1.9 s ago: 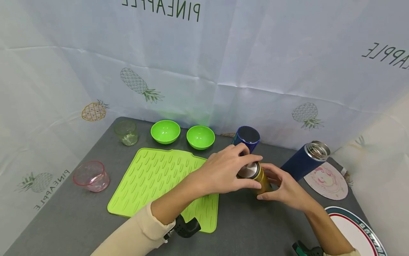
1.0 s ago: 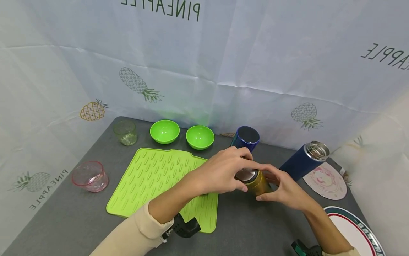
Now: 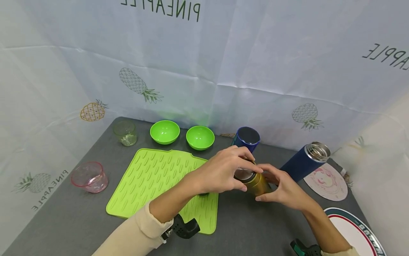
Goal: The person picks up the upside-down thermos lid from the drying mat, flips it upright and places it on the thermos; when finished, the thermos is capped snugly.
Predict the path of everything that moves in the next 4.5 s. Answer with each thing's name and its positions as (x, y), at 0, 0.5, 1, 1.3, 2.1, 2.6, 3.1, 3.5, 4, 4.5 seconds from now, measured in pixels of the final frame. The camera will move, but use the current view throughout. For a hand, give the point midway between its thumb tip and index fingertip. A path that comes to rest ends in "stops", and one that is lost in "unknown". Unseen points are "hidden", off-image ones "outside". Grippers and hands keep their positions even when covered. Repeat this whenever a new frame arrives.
gold thermos: (259, 186) (259, 186) (271, 170) (268, 165) stops
gold lid with silver top: (246, 176) (246, 174) (278, 147) stops
navy thermos lid with black top: (203, 194) (203, 194) (203, 194) (203, 194) (203, 184) (202, 184) (202, 182) (212, 171) (232, 174) (231, 175)
left hand: (255, 183) (255, 181) (226, 173) (211, 176) (203, 189) (203, 188) (204, 187) (214, 175) (232, 176) (231, 177)
right hand: (255, 184) (256, 184) (276, 166) (274, 160) (270, 159) (270, 160) (274, 164) (297, 165) (246, 178) (238, 182)

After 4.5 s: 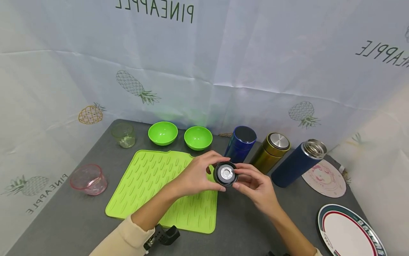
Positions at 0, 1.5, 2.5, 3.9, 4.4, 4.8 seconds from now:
matte navy thermos: (298, 164) (298, 164) (298, 164) (297, 164) (297, 165) (297, 176)
navy thermos lid with black top: (226, 174) (227, 172) (227, 173) (215, 174) (217, 173) (220, 167)
left hand: (229, 176) (222, 170) (227, 179) (219, 181) (219, 180) (223, 176)
right hand: (235, 181) (238, 173) (237, 181) (308, 164) (304, 166) (303, 176)

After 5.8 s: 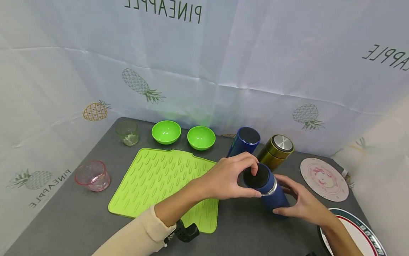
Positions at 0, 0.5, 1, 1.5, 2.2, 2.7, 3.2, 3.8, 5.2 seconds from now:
navy thermos lid with black top: (258, 178) (255, 179) (256, 180) (257, 181) (257, 182) (256, 185) (256, 183) (255, 182) (252, 186)
left hand: (259, 187) (255, 189) (254, 189) (257, 192) (258, 194) (264, 193) (264, 190) (264, 187) (259, 197)

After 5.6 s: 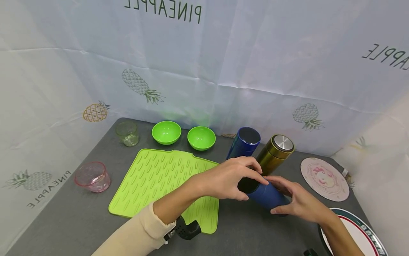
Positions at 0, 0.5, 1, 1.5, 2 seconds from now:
matte navy thermos: (270, 197) (272, 197) (271, 197) (279, 195) (304, 171)
navy thermos lid with black top: (251, 185) (253, 183) (252, 185) (280, 178) (326, 156)
left hand: (259, 195) (263, 192) (261, 195) (251, 182) (214, 175)
right hand: (269, 196) (269, 197) (269, 198) (284, 194) (305, 173)

